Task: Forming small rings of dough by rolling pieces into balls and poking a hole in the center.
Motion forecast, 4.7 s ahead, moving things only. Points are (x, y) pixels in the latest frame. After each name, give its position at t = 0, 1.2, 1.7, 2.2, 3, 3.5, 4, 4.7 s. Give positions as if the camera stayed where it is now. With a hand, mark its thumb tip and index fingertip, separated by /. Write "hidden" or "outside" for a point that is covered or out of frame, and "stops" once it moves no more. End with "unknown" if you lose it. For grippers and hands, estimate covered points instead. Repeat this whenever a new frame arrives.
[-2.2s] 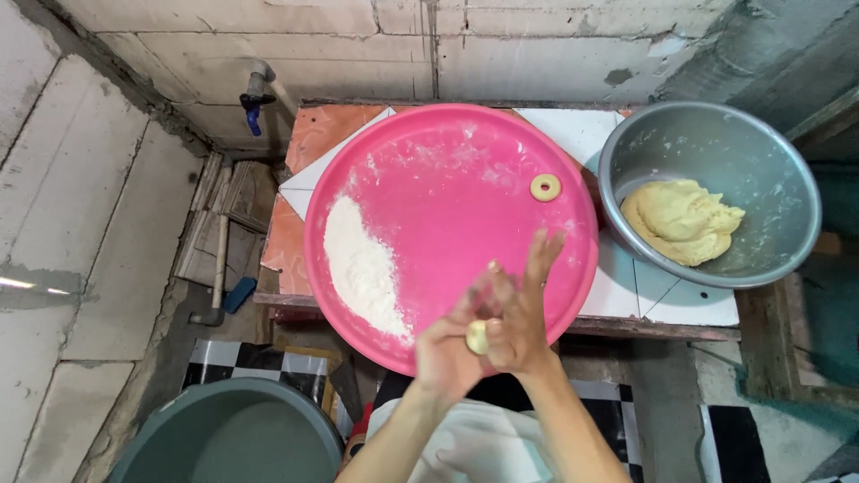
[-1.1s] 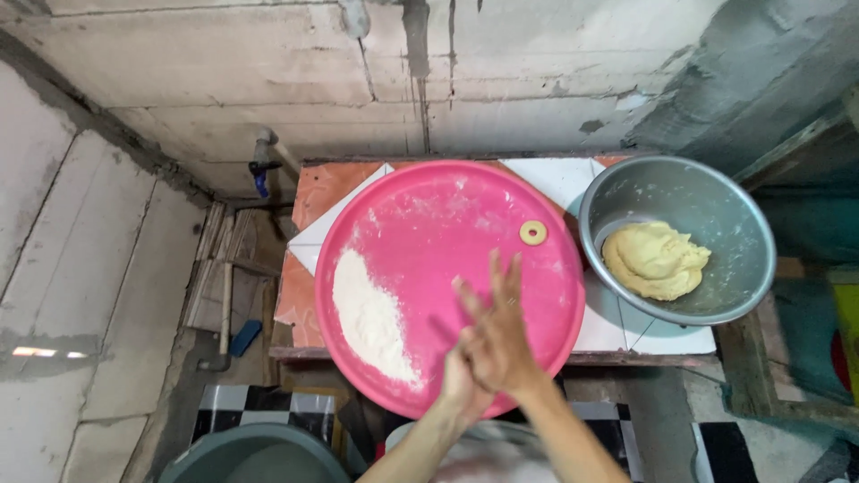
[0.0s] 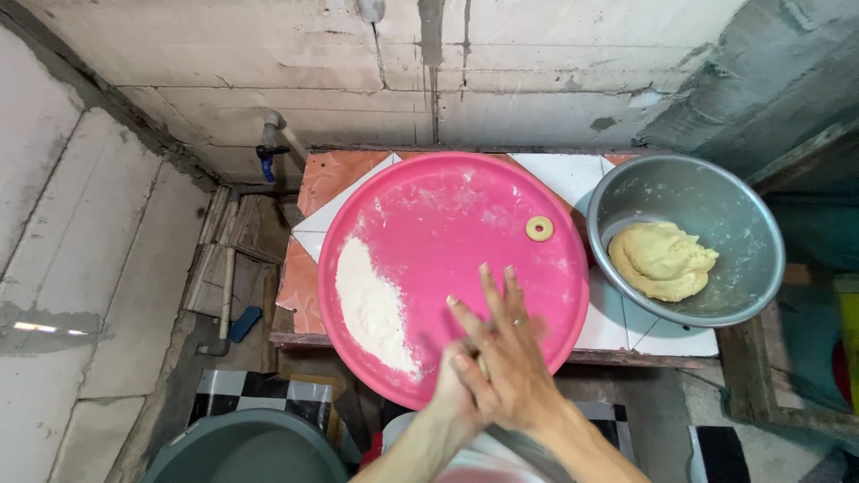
small yellow dough piece: (482, 365) (502, 339) (491, 362) (479, 387) (483, 351) (485, 338) (487, 326) (489, 355)
left hand: (463, 317)/(506, 294) (491, 316)/(525, 315) (495, 330)/(512, 296) (470, 320)/(497, 280) (451, 310)/(479, 270) (451, 302)/(483, 275) (474, 334)/(478, 269) (467, 334)/(487, 296)
right hand: (454, 359)/(446, 303) (489, 320)/(483, 269) (487, 331)/(493, 279) (463, 379)/(463, 320) (457, 356)/(452, 299) (443, 331)/(447, 277) (471, 319)/(483, 255) (474, 330)/(479, 276)

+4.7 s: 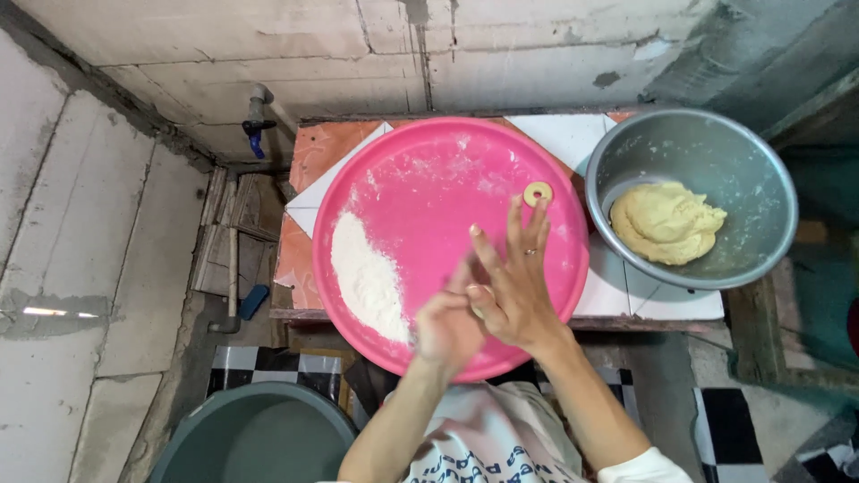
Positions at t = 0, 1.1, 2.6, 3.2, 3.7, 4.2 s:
small yellow dough piece: (479, 311) (480, 324) (452, 322) (474, 322) (462, 315) (470, 308)
left hand: (459, 292)/(478, 253) (458, 295)/(472, 232) (439, 270)/(460, 228) (444, 283)/(487, 265) (449, 280)/(458, 226) (454, 291)/(489, 252)
right hand: (463, 287)/(464, 232) (506, 292)/(496, 235) (435, 359)/(417, 290) (432, 326)/(442, 288) (447, 318)/(446, 264) (445, 341)/(428, 290)

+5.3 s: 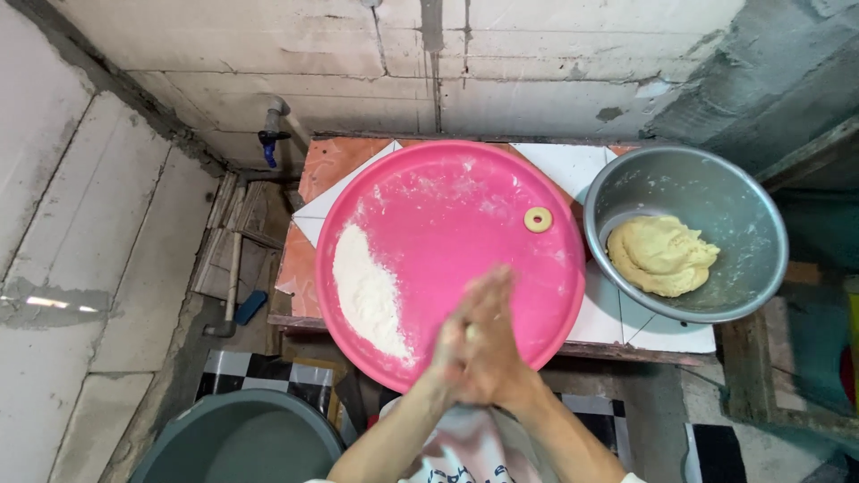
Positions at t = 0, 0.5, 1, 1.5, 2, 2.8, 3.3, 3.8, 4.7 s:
small yellow dough piece: (471, 333) (486, 325) (465, 326) (471, 325) (477, 324) (473, 336) (456, 337) (463, 337) (475, 338)
left hand: (464, 306)/(492, 276) (474, 324)/(494, 286) (456, 302)/(472, 252) (443, 297)/(479, 251) (473, 308)/(491, 283) (459, 321)/(483, 281) (424, 293)/(458, 248) (490, 314)/(469, 281) (450, 304)/(481, 266)
right hand: (443, 363)/(447, 324) (454, 321)/(471, 268) (435, 332)/(441, 279) (426, 353)/(413, 303) (442, 320)/(437, 266) (467, 304)/(470, 248) (445, 341)/(434, 275) (413, 392)/(399, 337) (442, 355)/(445, 294)

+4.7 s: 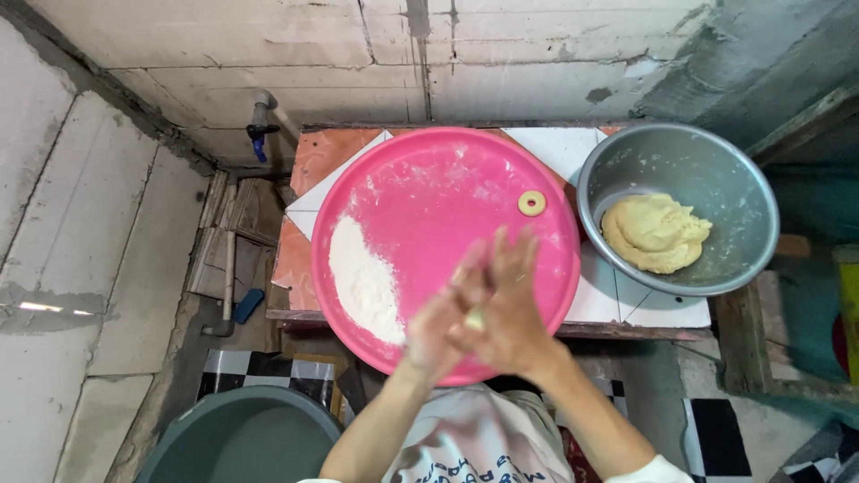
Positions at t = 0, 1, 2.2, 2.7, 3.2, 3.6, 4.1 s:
small yellow dough piece: (475, 319) hidden (465, 322) (471, 317) (476, 312) (459, 294) (460, 307)
left hand: (450, 287)/(480, 249) (543, 330)/(523, 244) (439, 268)/(474, 223) (430, 273)/(477, 244) (418, 299)/(473, 248) (426, 263)/(464, 241) (419, 265)/(466, 240)
right hand: (443, 336)/(445, 276) (533, 253)/(502, 214) (458, 332)/(458, 275) (426, 384)/(413, 320) (459, 316)/(458, 250) (482, 271)/(513, 215) (488, 254)/(509, 203)

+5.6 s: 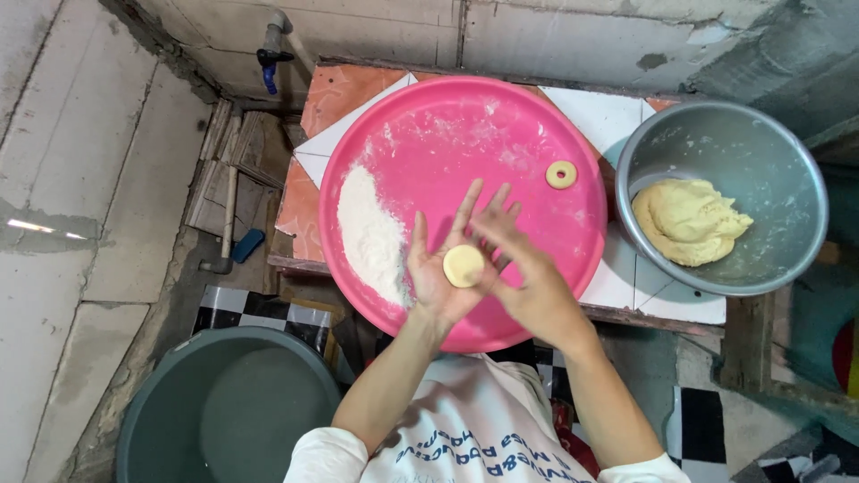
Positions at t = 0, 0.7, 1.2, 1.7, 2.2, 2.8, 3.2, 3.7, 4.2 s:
small yellow dough piece: (463, 266) (463, 272) (469, 280) (462, 282) (449, 267) (479, 257) (473, 261) stops
left hand: (415, 211)/(477, 180) (417, 210)/(478, 183) (424, 210)/(489, 189) (409, 211)/(479, 186) (391, 206)/(460, 171) (462, 238)/(479, 196) (497, 288)/(493, 233) (500, 273)/(494, 247) (500, 278)/(490, 245)
right hand: (472, 274)/(473, 223) (491, 242)/(512, 207) (446, 213)/(464, 160) (431, 221)/(442, 168) (477, 212)/(479, 179) (477, 264)/(490, 238) (466, 270)/(489, 233) (458, 269)/(481, 233) (468, 257)/(480, 232)

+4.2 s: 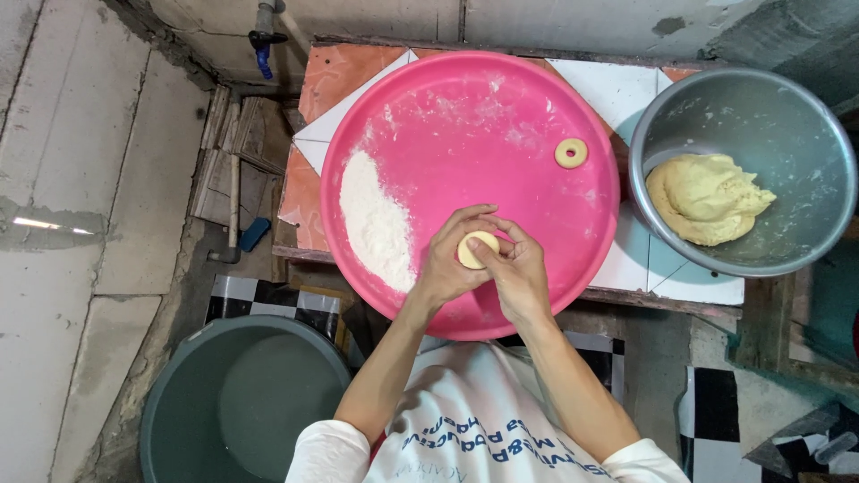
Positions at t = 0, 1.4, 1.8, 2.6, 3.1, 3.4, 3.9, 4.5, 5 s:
small yellow dough piece: (478, 250) (469, 254) (477, 256) (468, 249) stops
left hand: (506, 265)/(495, 231) (505, 264)/(491, 234) (508, 273)/(503, 239) (502, 253)/(488, 225) (502, 257)/(489, 223) (500, 243)/(480, 219) (506, 248)/(490, 224) (499, 254)/(480, 227) (500, 250)/(483, 224)
right hand: (473, 244)/(485, 217) (482, 250)/(488, 227) (477, 265)/(492, 217) (462, 258)/(486, 206) (464, 246)/(479, 206) (460, 251)/(479, 208) (464, 252)/(483, 205) (456, 241)/(468, 209) (465, 259)/(479, 209)

